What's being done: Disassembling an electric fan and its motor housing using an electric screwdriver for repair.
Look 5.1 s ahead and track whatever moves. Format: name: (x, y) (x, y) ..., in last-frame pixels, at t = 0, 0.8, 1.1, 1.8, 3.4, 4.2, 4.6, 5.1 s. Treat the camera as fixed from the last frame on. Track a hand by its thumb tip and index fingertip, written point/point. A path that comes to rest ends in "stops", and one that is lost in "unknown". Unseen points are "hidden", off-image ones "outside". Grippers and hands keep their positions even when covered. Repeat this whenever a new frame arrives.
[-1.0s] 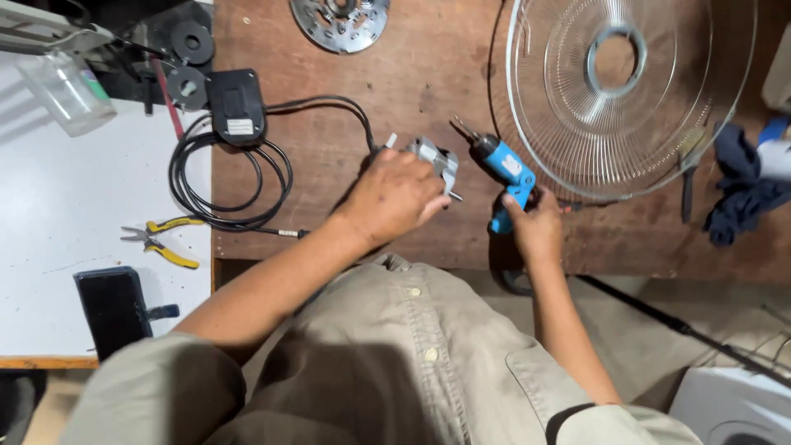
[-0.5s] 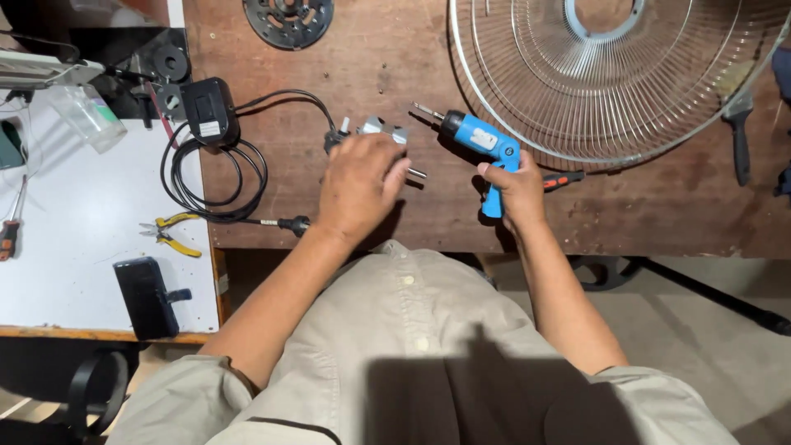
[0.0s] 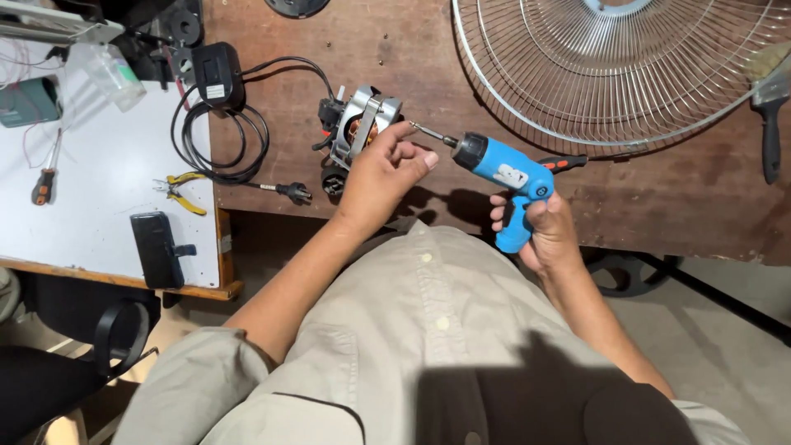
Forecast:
blue electric screwdriver: (509, 173) (520, 180) (539, 168) (444, 162) (426, 149) (431, 148) (425, 151) (427, 138)
silver fan motor: (363, 127) (363, 127) (375, 133) (352, 129) (345, 127) (343, 128) stops
left hand: (426, 153)/(413, 123) (427, 123)/(437, 126) (391, 111)/(377, 92) (321, 105)/(338, 91) (325, 105)/(337, 89) unknown
right hand: (537, 202)/(514, 184) (532, 220)/(527, 194) (555, 211)/(535, 175) (448, 200)/(460, 170) (425, 187)/(448, 160) (427, 188)/(457, 161) (433, 186)/(450, 151) (450, 174)/(462, 126)

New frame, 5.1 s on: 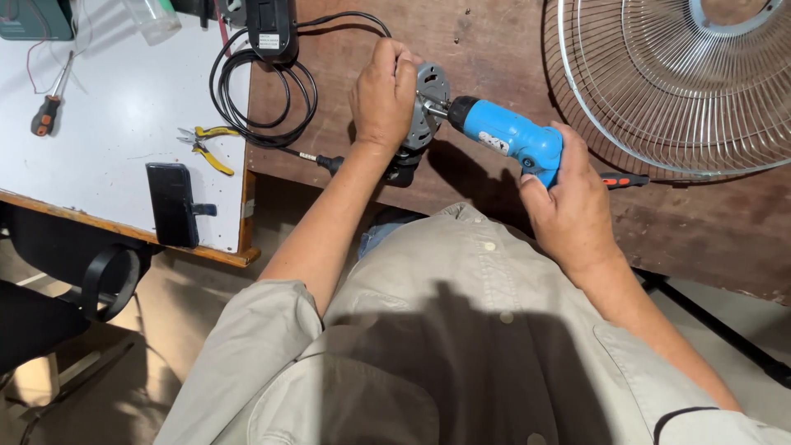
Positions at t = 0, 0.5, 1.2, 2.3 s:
right hand: (530, 178)/(551, 128) (510, 167)/(539, 107) (529, 152)/(549, 155) (529, 147)/(536, 151)

